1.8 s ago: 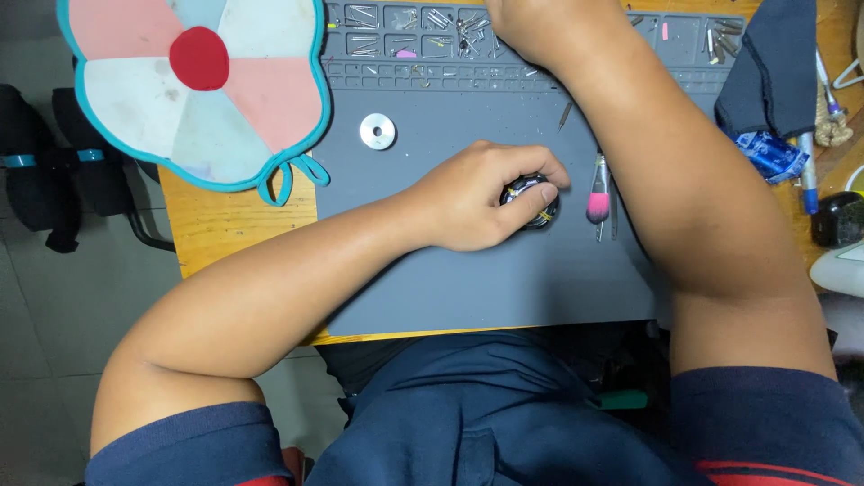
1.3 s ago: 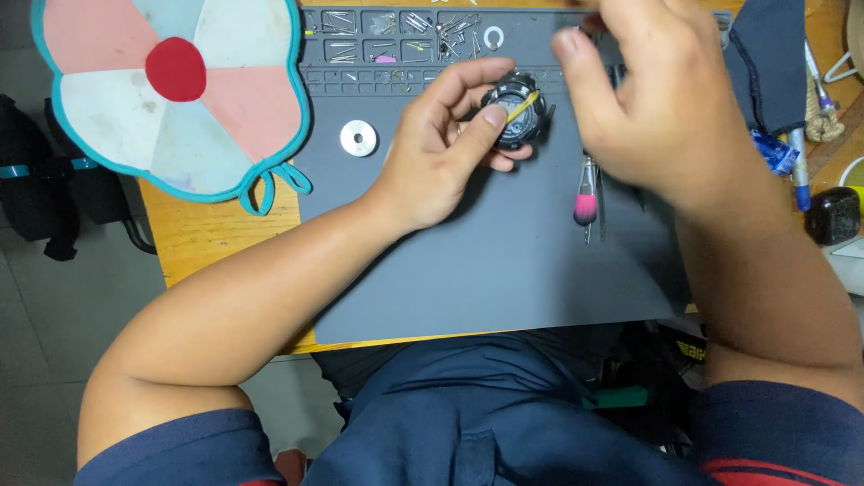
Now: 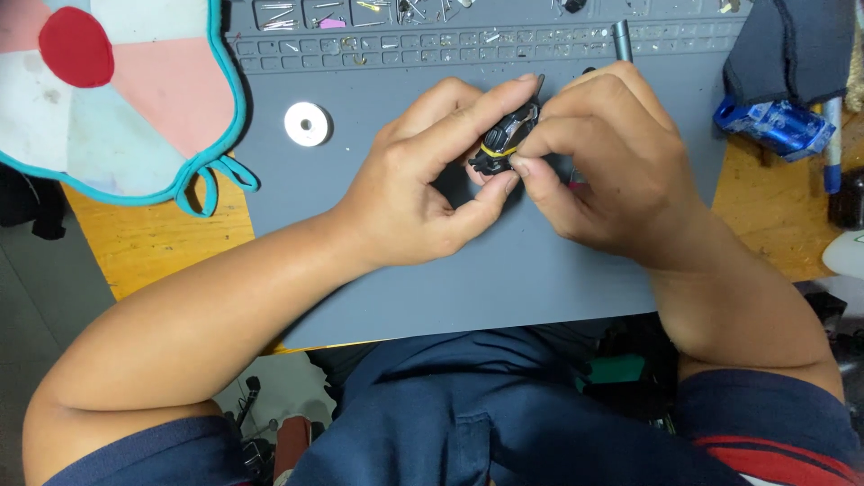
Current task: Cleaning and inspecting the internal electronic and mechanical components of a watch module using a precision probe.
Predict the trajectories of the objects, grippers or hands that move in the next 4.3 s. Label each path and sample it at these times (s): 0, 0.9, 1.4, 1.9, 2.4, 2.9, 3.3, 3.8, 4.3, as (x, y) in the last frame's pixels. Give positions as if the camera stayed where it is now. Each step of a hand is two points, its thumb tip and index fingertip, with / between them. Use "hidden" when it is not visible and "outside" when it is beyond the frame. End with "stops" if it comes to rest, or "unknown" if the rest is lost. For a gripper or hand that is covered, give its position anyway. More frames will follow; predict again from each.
black digital watch case: (504, 139) (506, 154) (503, 166) (499, 166) (507, 168) (499, 168) (495, 133) (494, 134) (488, 107)
yellow rubber band: (498, 151) (502, 164) (507, 169) (504, 166) (515, 159) (515, 153) (498, 139) (501, 153) (496, 120)
left hand: (511, 172)/(524, 88) (509, 182)/(531, 101) (507, 190)/(535, 113) (512, 200)/(524, 133) (507, 194)/(547, 115) (497, 190)/(537, 104) (498, 143)/(529, 95) (483, 138)/(529, 96) (484, 112)/(503, 49)
right hand: (526, 151)/(531, 153) (532, 167)/(536, 160) (528, 166)/(547, 164) (531, 169)/(546, 164) (545, 144)/(574, 129) (550, 123)/(591, 114) (554, 111)/(591, 113) (554, 148)/(579, 135) (529, 137)/(535, 141)

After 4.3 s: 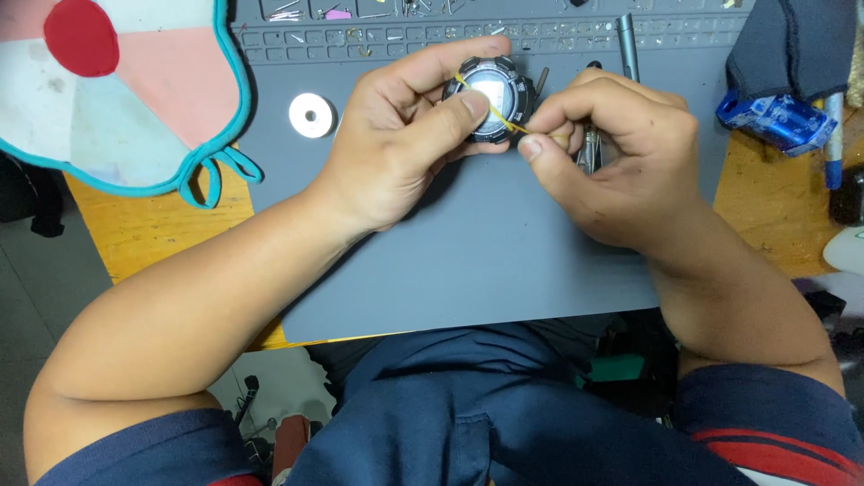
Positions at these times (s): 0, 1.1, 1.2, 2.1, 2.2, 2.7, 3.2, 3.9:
black digital watch case: (489, 100) (501, 143) (498, 139) (493, 130) (493, 134) (487, 117) (489, 94) (496, 128)
yellow rubber band: (497, 113) (529, 132) (531, 131) (513, 138) (517, 137) (498, 117) (510, 91) (518, 123)
left hand: (485, 104)/(503, 42) (510, 144)/(515, 100) (507, 137)/(506, 102) (500, 145)/(499, 103) (499, 150)/(500, 109) (498, 129)/(489, 82) (487, 99)/(482, 46) (499, 123)/(501, 42)
right hand: (529, 130)/(535, 134) (541, 144)/(560, 143) (526, 146)/(552, 147) (527, 156)/(538, 185) (534, 157)/(563, 192) (504, 138)/(520, 123) (544, 111)/(558, 107) (536, 127)/(544, 130)

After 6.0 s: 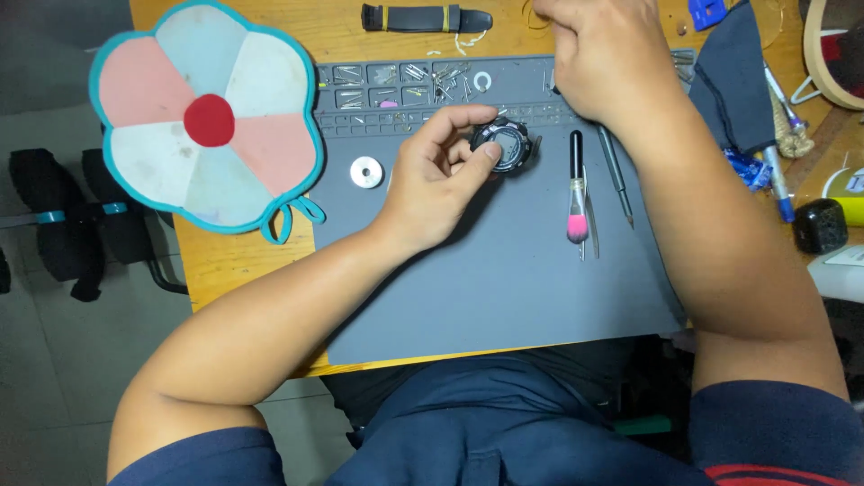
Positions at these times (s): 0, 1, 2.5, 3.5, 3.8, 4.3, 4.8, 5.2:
black digital watch case: (502, 146) (506, 133) (535, 127) (510, 144) (514, 154) (514, 157) (498, 153) (489, 133)
small black plastic end piece: hidden hidden hidden hidden hidden (531, 155) (528, 91) (521, 85)
left hand: (494, 147)/(493, 115) (495, 158)/(490, 99) (492, 202)/(502, 167) (505, 168)/(505, 110) (515, 184)/(517, 123) (507, 167)/(519, 123) (486, 146)/(504, 115) (484, 142)/(489, 99)

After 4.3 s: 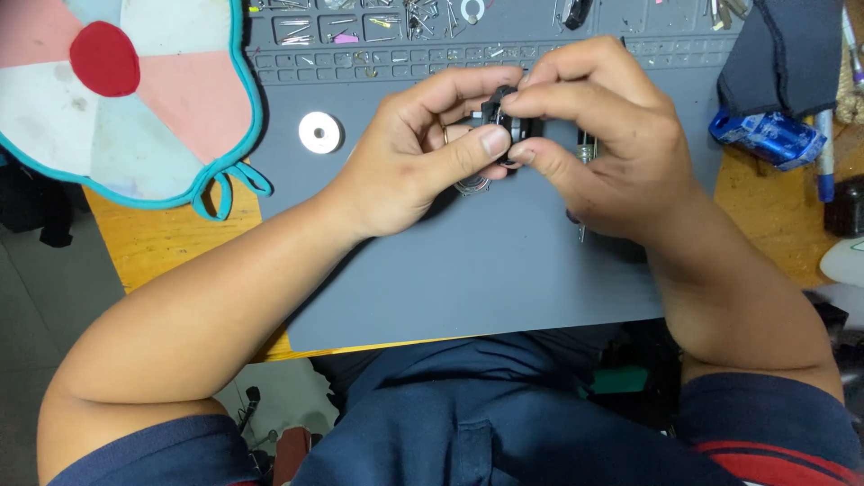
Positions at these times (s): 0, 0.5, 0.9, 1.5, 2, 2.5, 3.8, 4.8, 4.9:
black digital watch case: (508, 126) (488, 116) (475, 91) (486, 116) (491, 122) (492, 124) (497, 147) (505, 121) (507, 122)
small black plastic end piece: (529, 124) (533, 27) (523, 20) stops
left hand: (498, 139)/(517, 76) (471, 108)/(499, 62) (468, 105)/(477, 40) (485, 148)/(496, 64) (485, 152)/(505, 71) (486, 152)/(507, 74) (503, 164)/(514, 95) (495, 160)/(515, 62) (496, 162)/(516, 64)
right hand: (515, 135)/(513, 103) (536, 34)/(538, 25) (514, 111)/(525, 57) (517, 102)/(517, 91) (514, 107)/(523, 99) (527, 101)/(534, 103) (538, 112)/(534, 106) (479, 140)/(527, 88) (476, 143)/(528, 94)

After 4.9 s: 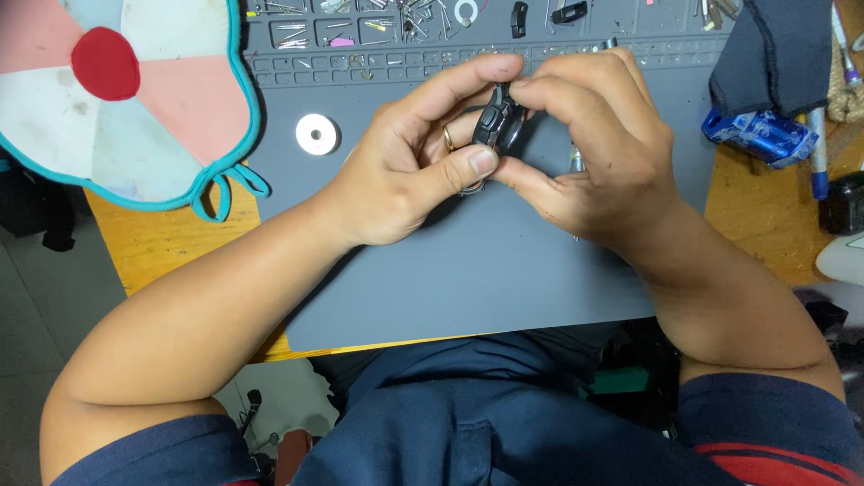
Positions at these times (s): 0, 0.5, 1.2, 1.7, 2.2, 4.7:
black digital watch case: (501, 119) (503, 128) (493, 135) (485, 143) (481, 133) (472, 109)
watch bezel ring: hidden hidden (504, 139) (495, 147) (497, 137) (520, 23)
left hand: (491, 158)/(509, 62) (492, 158)/(516, 68) (491, 150)/(509, 91) (493, 157)/(499, 102) (495, 152)/(493, 94) (451, 117)/(488, 41)
right hand: (471, 140)/(521, 91) (470, 169)/(527, 98) (515, 119)/(513, 99) (515, 124)/(508, 108) (558, 31)/(562, 19) (524, 40)/(528, 14)

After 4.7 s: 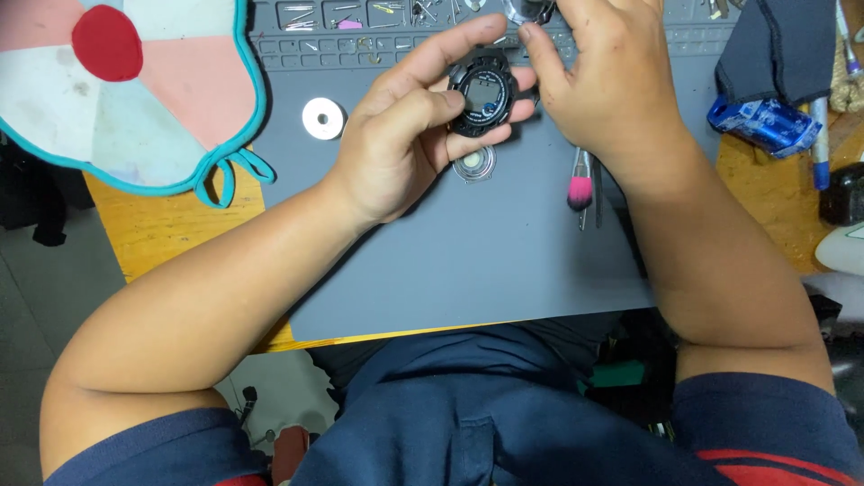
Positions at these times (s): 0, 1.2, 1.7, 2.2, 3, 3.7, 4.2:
black digital watch case: (482, 93) (423, 56) (440, 79) (505, 130) (478, 131) (482, 156) (484, 167)
gray precision probe: (619, 36) (619, 36) (619, 36) (619, 36) (606, 64) (693, 50) (654, 65)
left hand: (462, 100)/(499, 25) (395, 13)/(414, 41) (416, 43)/(446, 56) (490, 103)/(531, 89) (510, 125)/(520, 107) (525, 137)/(529, 161) (529, 152)/(531, 181)
right hand: (533, 26)/outside (476, 182)/(470, 143) unknown

